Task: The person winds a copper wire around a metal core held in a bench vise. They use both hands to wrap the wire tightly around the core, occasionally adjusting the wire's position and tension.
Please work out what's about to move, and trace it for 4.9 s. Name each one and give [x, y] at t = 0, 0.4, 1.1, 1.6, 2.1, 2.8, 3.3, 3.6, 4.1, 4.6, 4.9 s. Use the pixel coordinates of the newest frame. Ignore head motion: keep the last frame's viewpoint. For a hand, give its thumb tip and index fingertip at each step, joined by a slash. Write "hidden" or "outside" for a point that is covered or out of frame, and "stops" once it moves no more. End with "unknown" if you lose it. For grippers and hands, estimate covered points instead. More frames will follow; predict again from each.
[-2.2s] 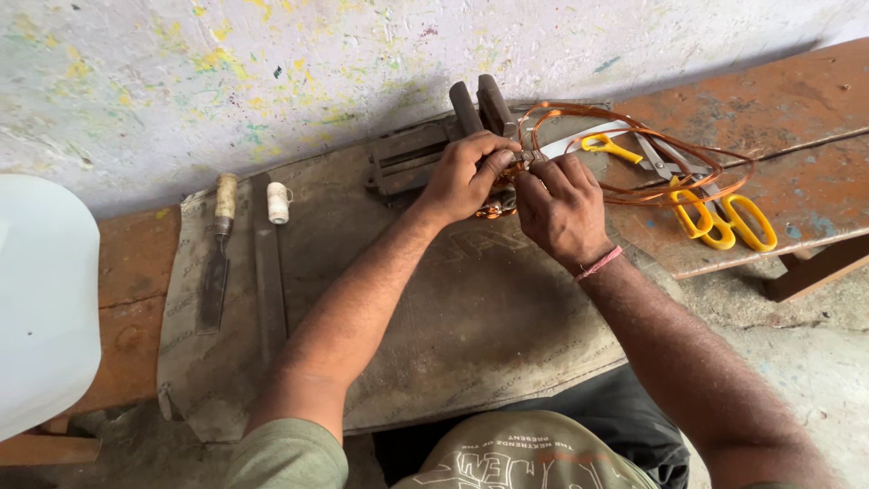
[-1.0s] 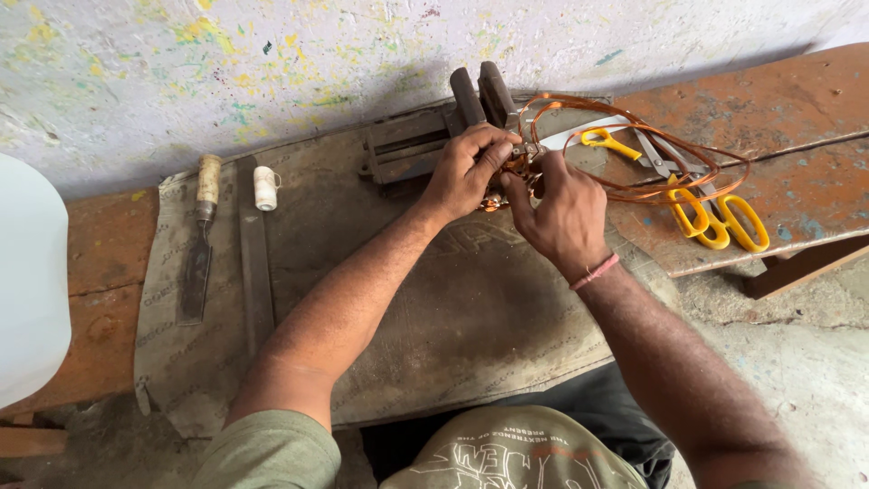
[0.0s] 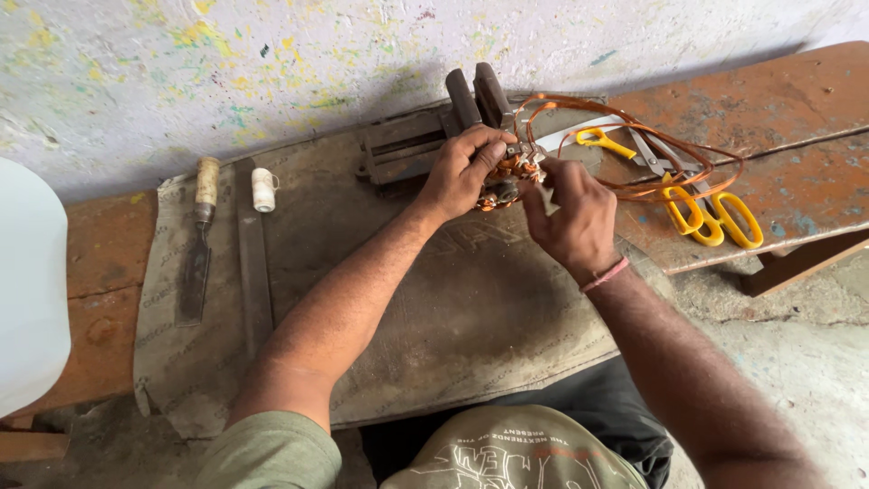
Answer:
round metal stator core with copper windings: [511, 178] [508, 178] [509, 178] [509, 177] [509, 177] [512, 178] [521, 172] [523, 170] [528, 163] [511, 175] [503, 173]
left hand: [503, 144]/[511, 143] [505, 146]/[512, 144] [502, 144]/[512, 144] [502, 143]/[512, 143] [501, 144]/[511, 143] [508, 153]/[511, 143] [515, 166]/[507, 140] [516, 160]/[509, 142] [527, 148]/[511, 142] [503, 154]/[502, 123] [493, 142]/[504, 138]
right hand: [524, 178]/[543, 167] [519, 173]/[523, 172] [531, 174]/[525, 159] [520, 158]/[529, 163] [543, 177]/[524, 160] [533, 166]/[533, 155] [556, 166]/[559, 150] [554, 167]/[555, 151] [552, 174]/[555, 154] [544, 173]/[559, 147] [518, 164]/[522, 147]

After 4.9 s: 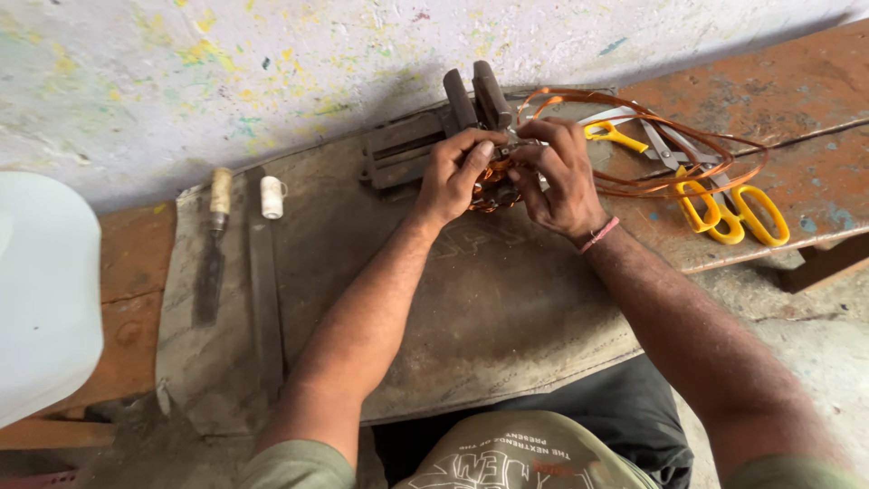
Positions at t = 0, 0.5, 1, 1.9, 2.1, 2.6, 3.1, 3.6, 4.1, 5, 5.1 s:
round metal stator core with copper windings: [501, 178] [497, 178] [500, 179] [497, 177] [498, 179] [501, 175] [506, 176] [514, 173] [519, 163] stops
left hand: [491, 145]/[504, 140] [491, 147]/[508, 148] [490, 144]/[508, 146] [488, 144]/[506, 146] [491, 145]/[509, 146] [486, 143]/[504, 136] [493, 146]/[509, 145] [494, 154]/[487, 139] [511, 166]/[503, 157] stops
right hand: [517, 168]/[518, 151] [516, 164]/[515, 163] [514, 164]/[512, 164] [511, 169]/[509, 160] [509, 167]/[514, 159] [527, 159]/[528, 130] [521, 163]/[521, 148] [554, 129]/[545, 118] [525, 161]/[523, 140] [518, 162]/[517, 153] [518, 162]/[517, 154]

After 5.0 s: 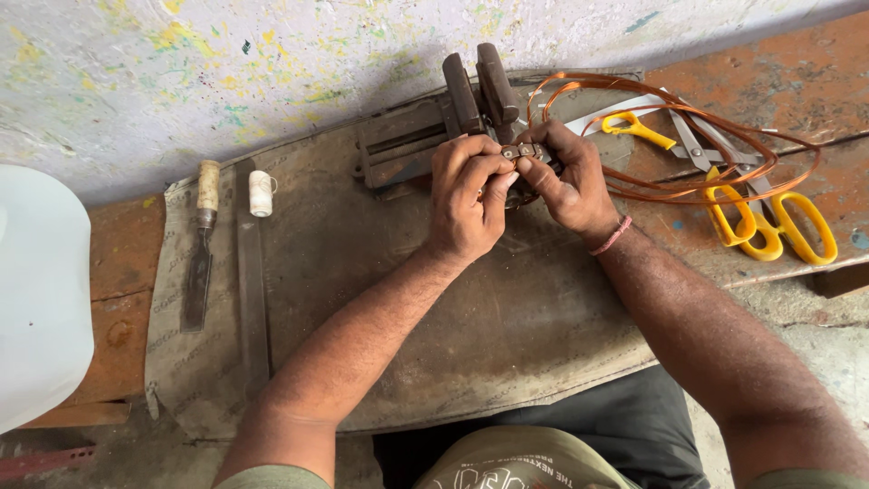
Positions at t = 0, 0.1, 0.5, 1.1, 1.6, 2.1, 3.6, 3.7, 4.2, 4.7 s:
round metal stator core with copper windings: [521, 168] [520, 168] [522, 165] [521, 159] [524, 156] [536, 168] [478, 192] [507, 184] [518, 177] [512, 178]
left hand: [513, 171]/[506, 166] [513, 170]/[506, 165] [512, 173]/[508, 164] [514, 171]/[504, 169] [518, 163]/[503, 170] [523, 161]/[510, 165] outside/[536, 424] [494, 488]/[528, 415] [479, 162]/[440, 91] [481, 120]/[452, 63]
right hand: [523, 163]/[523, 151] [523, 162]/[522, 152] [526, 161]/[521, 151] [544, 162]/[521, 150] [542, 163]/[522, 148] [565, 141]/[548, 125] [550, 136]/[531, 145] [553, 134]/[534, 143] [573, 132]/[543, 121] [567, 127]/[529, 116]

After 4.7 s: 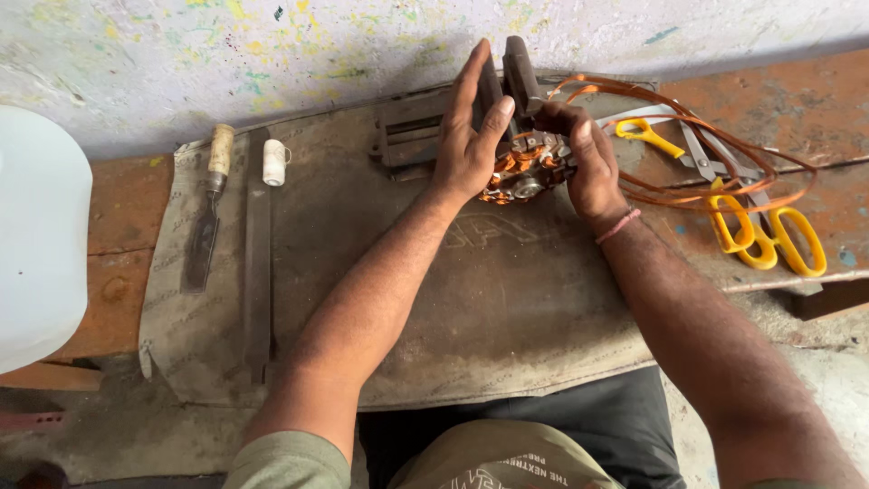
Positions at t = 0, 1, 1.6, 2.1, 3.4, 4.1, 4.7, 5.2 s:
left hand: [504, 106]/[480, 48] [508, 116]/[511, 79] [526, 123]/[515, 76] [527, 130]/[518, 85] [521, 130]/[520, 102] [481, 114]/[507, 87] [476, 104]/[505, 91] [478, 104]/[506, 92]
right hand: [585, 121]/[547, 110] [562, 121]/[543, 96] [601, 109]/[549, 103] [574, 109]/[543, 97] [570, 109]/[541, 100] [636, 109]/[608, 95] [634, 128]/[637, 120] [595, 153]/[609, 155]

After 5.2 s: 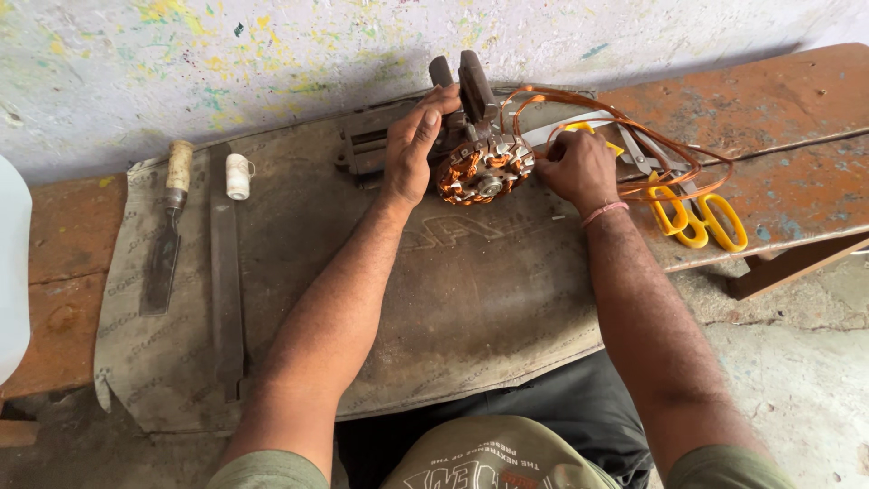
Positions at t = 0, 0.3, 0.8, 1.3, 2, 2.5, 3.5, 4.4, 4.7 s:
looped copper wire: [626, 145] [631, 143] [669, 139] [672, 144] [632, 157] [626, 168] [604, 166] [607, 190] [595, 180]
left hand: [436, 113]/[459, 103] [438, 114]/[461, 102] [437, 113]/[460, 103] [431, 115]/[449, 87] [589, 237]/[616, 159] [599, 184]/[607, 180] [486, 151]/[496, 168] [540, 139]/[537, 143] [530, 143]/[527, 147]
right hand: [541, 158]/[553, 160] [571, 130]/[571, 136] [690, 95]/[687, 103] [705, 73]/[699, 91] [600, 215]/[599, 204] [614, 224]/[621, 179] [657, 165]/[673, 143] [594, 142]/[598, 130] [562, 150]/[562, 132]

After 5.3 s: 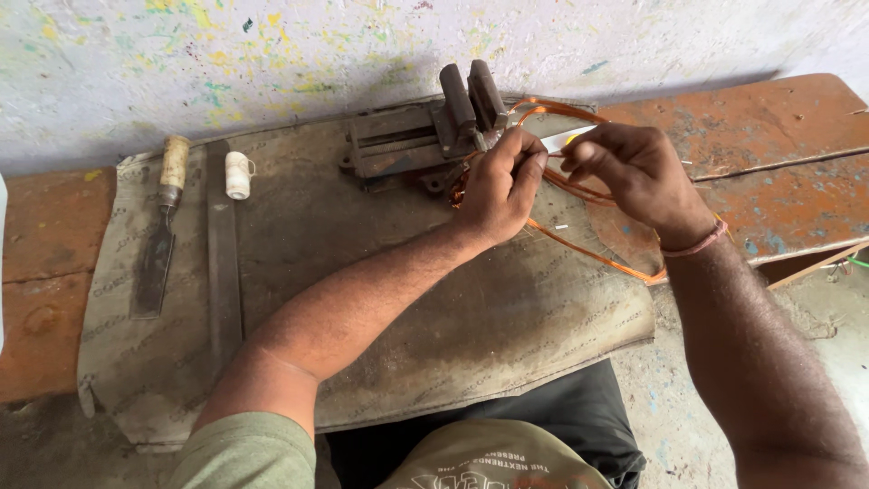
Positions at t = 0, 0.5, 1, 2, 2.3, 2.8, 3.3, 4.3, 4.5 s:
right hand: [579, 152]/[569, 154] [553, 165]/[559, 149] [552, 188]/[543, 188] [549, 163]/[557, 145] [556, 199]/[543, 192] [551, 164]/[555, 143] [556, 213]/[542, 202] [548, 163]/[545, 148] [562, 172]/[546, 133]

